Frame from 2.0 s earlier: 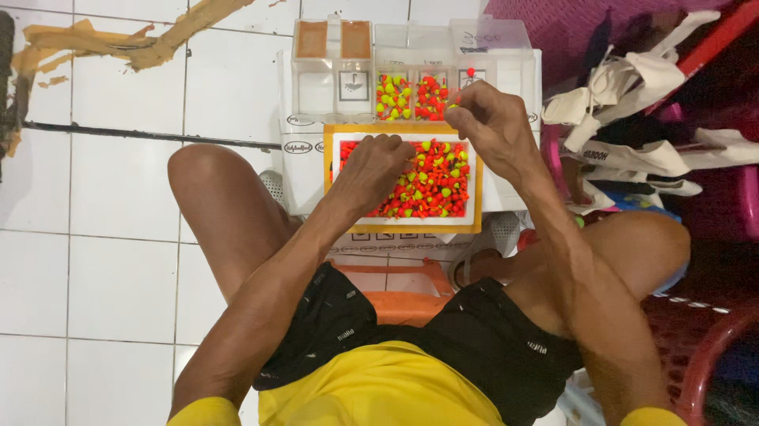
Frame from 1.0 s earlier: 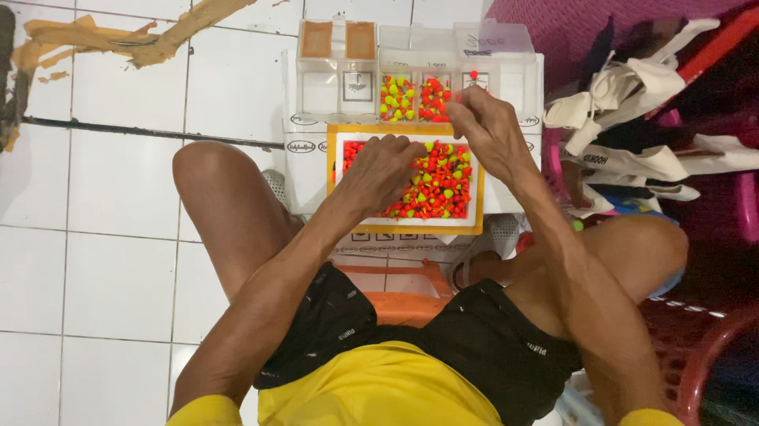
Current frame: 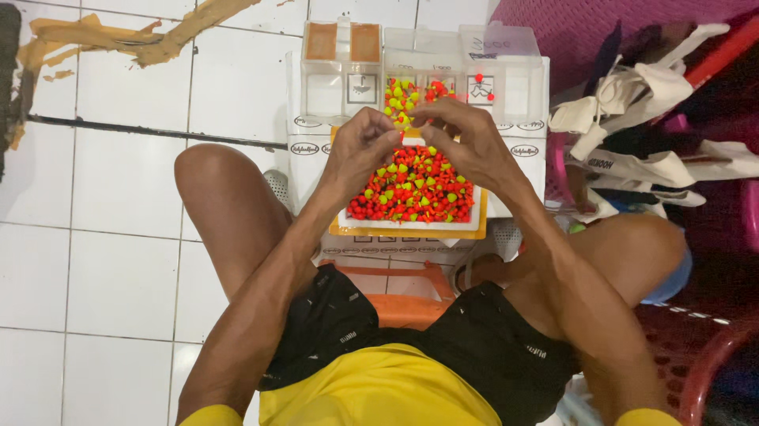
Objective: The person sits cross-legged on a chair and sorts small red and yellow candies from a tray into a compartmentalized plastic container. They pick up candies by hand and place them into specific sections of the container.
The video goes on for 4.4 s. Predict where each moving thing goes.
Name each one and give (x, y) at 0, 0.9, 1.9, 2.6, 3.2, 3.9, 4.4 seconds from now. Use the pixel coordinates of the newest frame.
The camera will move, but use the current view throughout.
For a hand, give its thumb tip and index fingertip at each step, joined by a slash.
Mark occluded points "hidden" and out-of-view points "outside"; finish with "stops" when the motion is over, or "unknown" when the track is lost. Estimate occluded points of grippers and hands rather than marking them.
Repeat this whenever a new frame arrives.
red and yellow candy: hidden (413, 145) (411, 144) (434, 134) (473, 103) (485, 104) (499, 83)
left hand: (399, 135)/(395, 130) (400, 143)/(401, 131) (402, 141)/(403, 132) (394, 128)/(402, 132) (395, 127)/(400, 130) (410, 156)/(408, 157) (406, 160)/(403, 163)
right hand: (422, 129)/(409, 114) (409, 152)/(405, 134) (410, 152)/(406, 133) (443, 134)/(422, 126) (472, 113)/(467, 97) (496, 98)/(480, 105) (501, 90)/(501, 84)

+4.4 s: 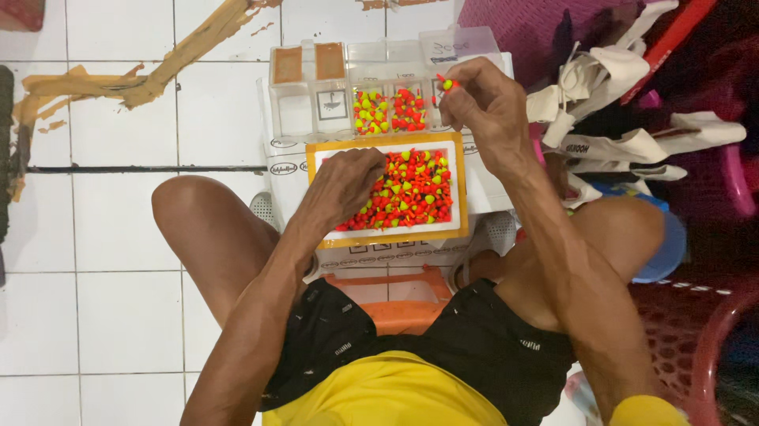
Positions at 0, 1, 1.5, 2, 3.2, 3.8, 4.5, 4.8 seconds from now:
red and yellow candy: (446, 84) (435, 89) (429, 93) (423, 106) hidden hidden hidden hidden
red and yellow candy: hidden hidden hidden hidden (383, 145) (391, 138) (406, 150) (407, 159)
left hand: (377, 168)/(374, 171) (379, 175)/(379, 176) (387, 175)/(390, 163) (369, 166)/(378, 172) (368, 145)/(371, 144) (355, 130)/(364, 131) (366, 138)/(372, 138) (367, 139)/(373, 138)
right hand: (447, 91)/(449, 85) (438, 95)/(439, 94) (424, 100)/(432, 97) (419, 113)/(419, 103) (397, 138)/(381, 126) (388, 149)/(382, 125) (410, 158)/(394, 146) (409, 166)/(393, 157)

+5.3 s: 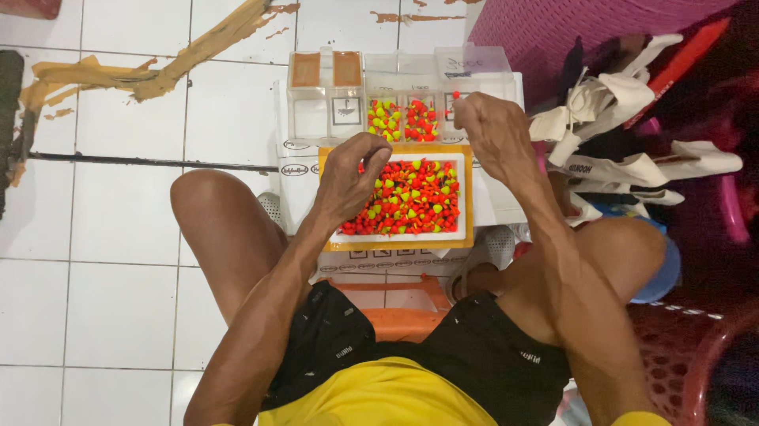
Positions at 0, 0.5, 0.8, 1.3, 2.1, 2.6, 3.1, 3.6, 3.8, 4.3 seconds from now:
red and yellow candy: hidden hidden hidden hidden hidden hidden hidden (414, 158) (413, 161) (467, 107)
left hand: (389, 149)/(392, 150) (383, 161)/(385, 154) (390, 168)/(394, 154) (394, 173)/(398, 153) (392, 173)/(389, 156) (370, 177)/(394, 160) (370, 170)/(402, 161) (372, 177)/(399, 163) stops
right hand: (469, 105)/(472, 133) (441, 109)/(443, 113) (428, 111)/(427, 106) (421, 137)/(424, 113) (423, 117)/(411, 112) (417, 184)/(416, 175) (415, 179)/(412, 176) (422, 159)/(404, 152) (425, 166)/(407, 152) (457, 118)/(465, 102)

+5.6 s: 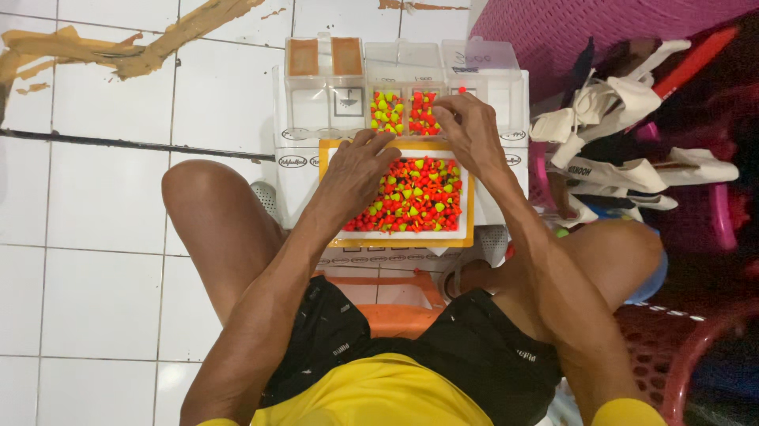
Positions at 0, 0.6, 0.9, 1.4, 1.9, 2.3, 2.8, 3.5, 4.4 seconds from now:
yellow candy: hidden hidden hidden hidden hidden hidden hidden (407, 160) (387, 145)
left hand: (373, 173)/(399, 157) (367, 168)/(399, 150) (368, 170)/(401, 153) (365, 168)/(398, 152) (366, 165)/(400, 151) (367, 168)/(400, 150) (363, 169)/(399, 148) (391, 164)/(407, 137) (392, 149)/(402, 138)
right hand: (435, 109)/(430, 107) (403, 183)/(398, 180) (396, 186)/(392, 183) (408, 170)/(410, 169) (407, 175)/(396, 176) (407, 171)/(402, 173) (406, 174)/(403, 166) (408, 169)/(406, 158) (418, 149)/(416, 127)

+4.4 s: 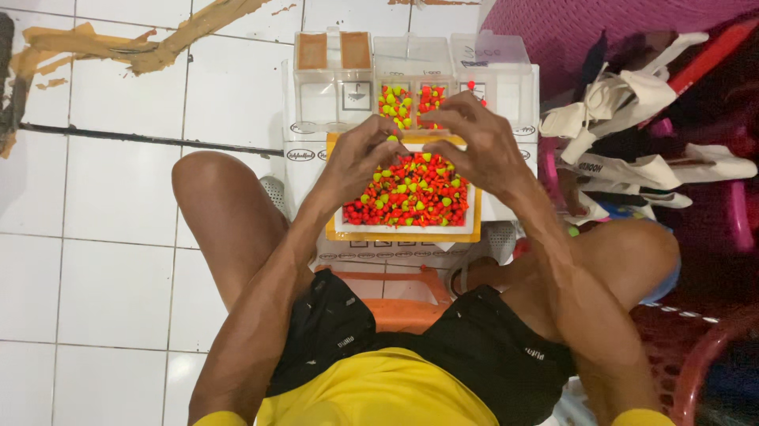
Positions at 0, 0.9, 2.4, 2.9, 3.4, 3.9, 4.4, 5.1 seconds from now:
yellow candy: (393, 140) (369, 121) hidden (395, 108) hidden hidden hidden hidden
left hand: (398, 144)/(407, 132) (386, 126)/(378, 117) (399, 108)/(394, 119) (395, 106)/(401, 102) (372, 174)/(379, 170) (385, 164)/(394, 162) (389, 166)/(395, 165) (430, 171)/(435, 157)
right hand: (424, 143)/(422, 121) (461, 189)/(452, 182) (481, 172)/(477, 163) (486, 181)/(483, 172) (453, 193)/(448, 185) (415, 190)/(412, 184) (423, 182)/(413, 176) (430, 172)/(433, 150)

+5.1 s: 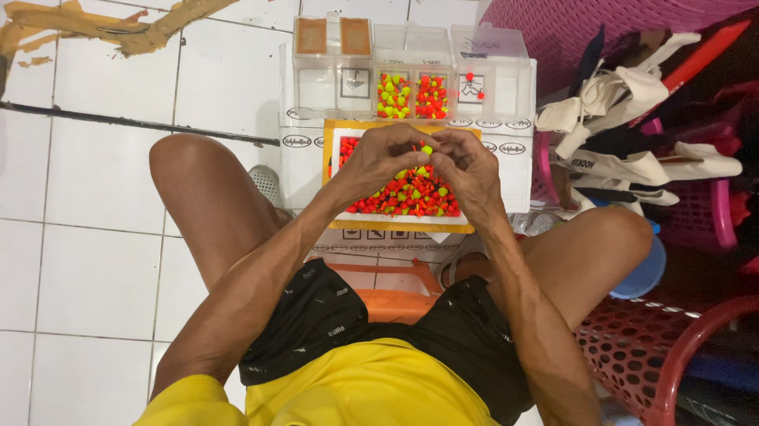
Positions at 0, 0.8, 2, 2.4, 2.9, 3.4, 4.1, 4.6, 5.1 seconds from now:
yellow candy: (427, 150) (394, 115) (391, 107) hidden hidden hidden (393, 107) (398, 109) (411, 120)
red and yellow candy: hidden hidden hidden hidden hidden (429, 159) (439, 165) (459, 151) (465, 145)
left hand: (431, 156)/(437, 142) (410, 118)/(398, 116) (397, 106)/(397, 109) (395, 104)/(397, 116) (399, 108)/(396, 118) (372, 86)/(390, 95) (399, 113)/(405, 102) (399, 107)/(411, 110) (408, 118)/(423, 121)
right hand: (431, 157)/(434, 135) (438, 177)/(435, 169) (439, 162)/(431, 149) (417, 170)/(403, 163) (397, 177)/(389, 173) (439, 154)/(422, 145) (434, 173)/(431, 158) (445, 159)/(451, 145) (458, 146)/(458, 140)

